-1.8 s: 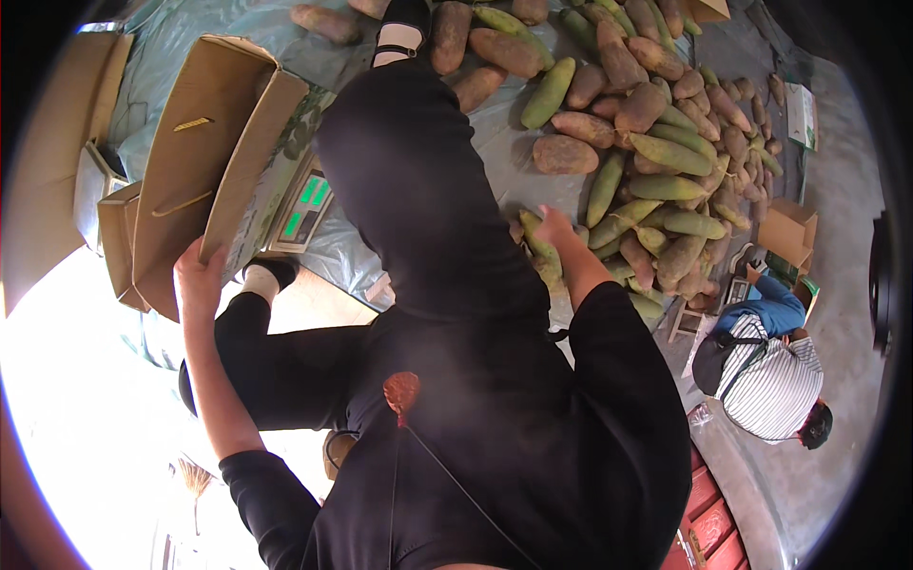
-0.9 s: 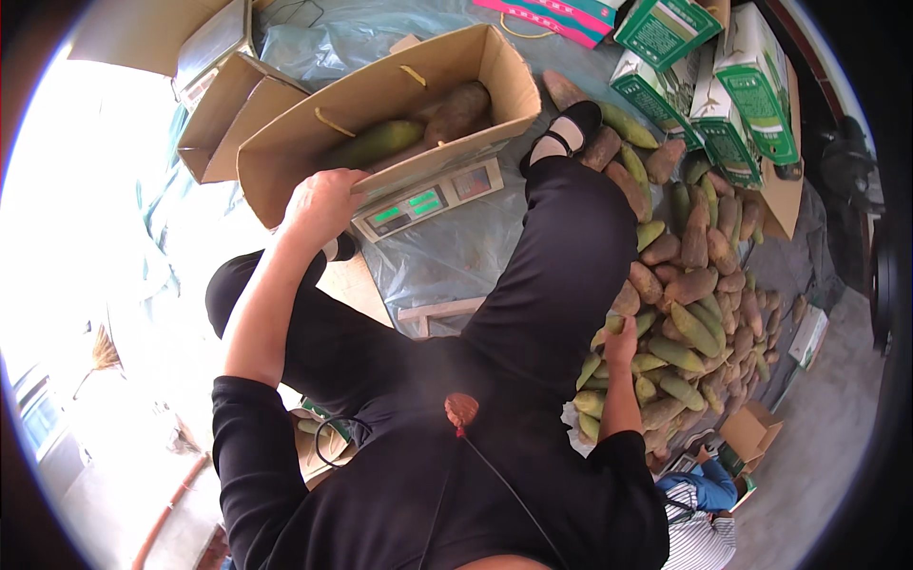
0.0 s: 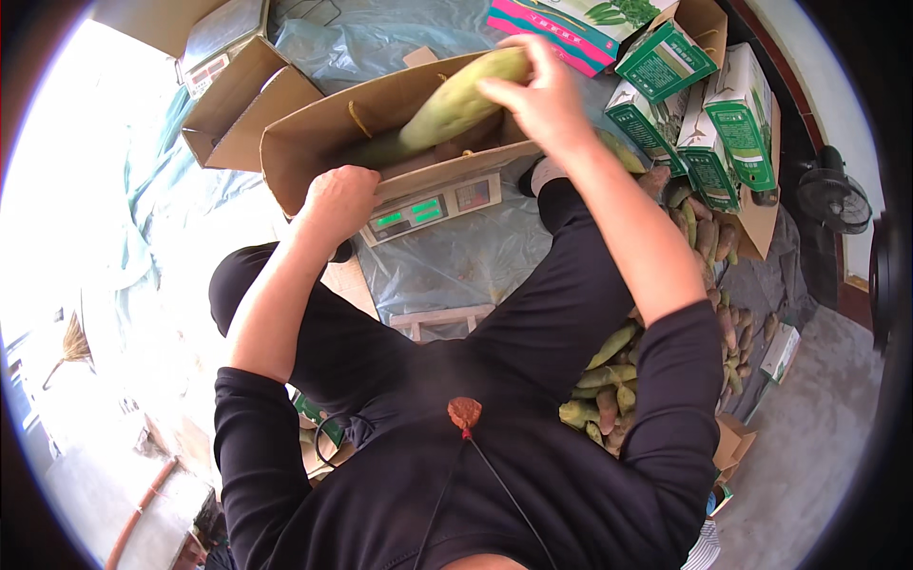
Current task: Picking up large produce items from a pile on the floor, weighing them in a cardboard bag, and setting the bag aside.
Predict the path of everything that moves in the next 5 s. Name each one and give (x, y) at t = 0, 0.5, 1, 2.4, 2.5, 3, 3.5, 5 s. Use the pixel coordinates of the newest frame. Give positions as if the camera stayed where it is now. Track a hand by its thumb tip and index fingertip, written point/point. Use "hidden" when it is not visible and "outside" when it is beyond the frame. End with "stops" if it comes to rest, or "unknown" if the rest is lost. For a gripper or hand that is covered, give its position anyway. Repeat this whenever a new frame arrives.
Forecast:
long pale green cucumber: (464, 98) (424, 164) stops
brown-green netted cucumber: hidden hidden (601, 306) hidden hidden (670, 161) (399, 138) (402, 147)
right hand: (484, 82)/(498, 48) (476, 101)/(473, 82) (600, 291)/(608, 279) (559, 362)/(570, 347) (571, 341)/(586, 323) (691, 187)/(715, 161) (413, 136)/(421, 97) (587, 315)/(587, 299)

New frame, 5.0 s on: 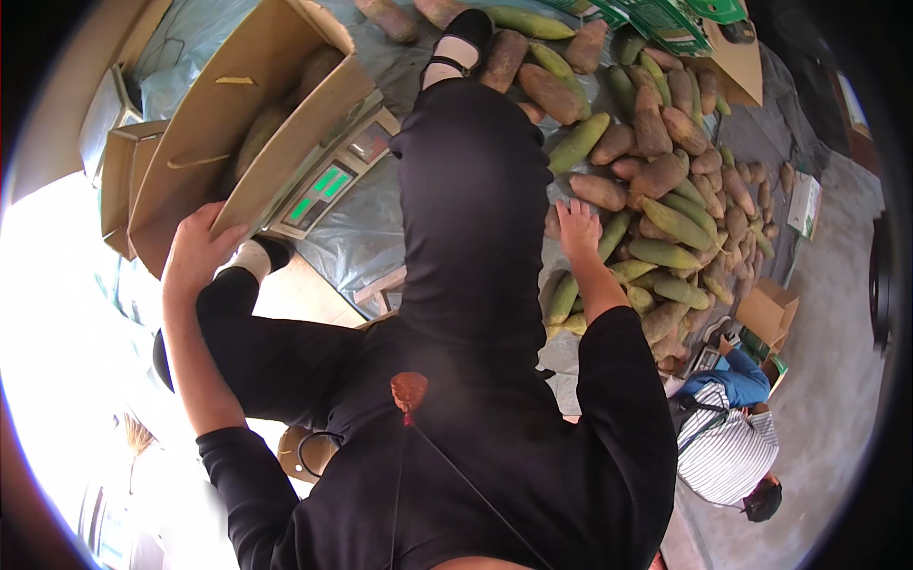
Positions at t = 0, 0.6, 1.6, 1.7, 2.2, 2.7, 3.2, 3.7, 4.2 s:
thick brown cucumber: (556, 222) hidden (251, 89) (271, 101) (303, 103) stops
reddish-brown cucumber: (598, 191) (598, 191) (598, 191) (598, 191) (598, 191) (598, 191) (584, 207) hidden hidden
cardboard bag with yellow handles: (250, 135) (244, 135) (236, 151) (234, 153) (245, 144) (261, 126) (248, 131) (250, 136) (244, 145)
left hand: (239, 232)/(233, 212) (249, 234)/(241, 215) (252, 238)/(243, 216) (251, 238)/(241, 216) (237, 236)/(233, 220) (237, 234)/(238, 208) (244, 251)/(234, 227) (239, 253)/(234, 231) (239, 240)/(237, 229)
right hand: (566, 219)/(561, 201) (565, 208)/(586, 184) (270, 85)/(215, 74) (289, 92)/(236, 90) (292, 23)/outside (596, 167)/(600, 152) (570, 206)/(571, 195) (581, 210)/(580, 209) (597, 170)/(604, 160)

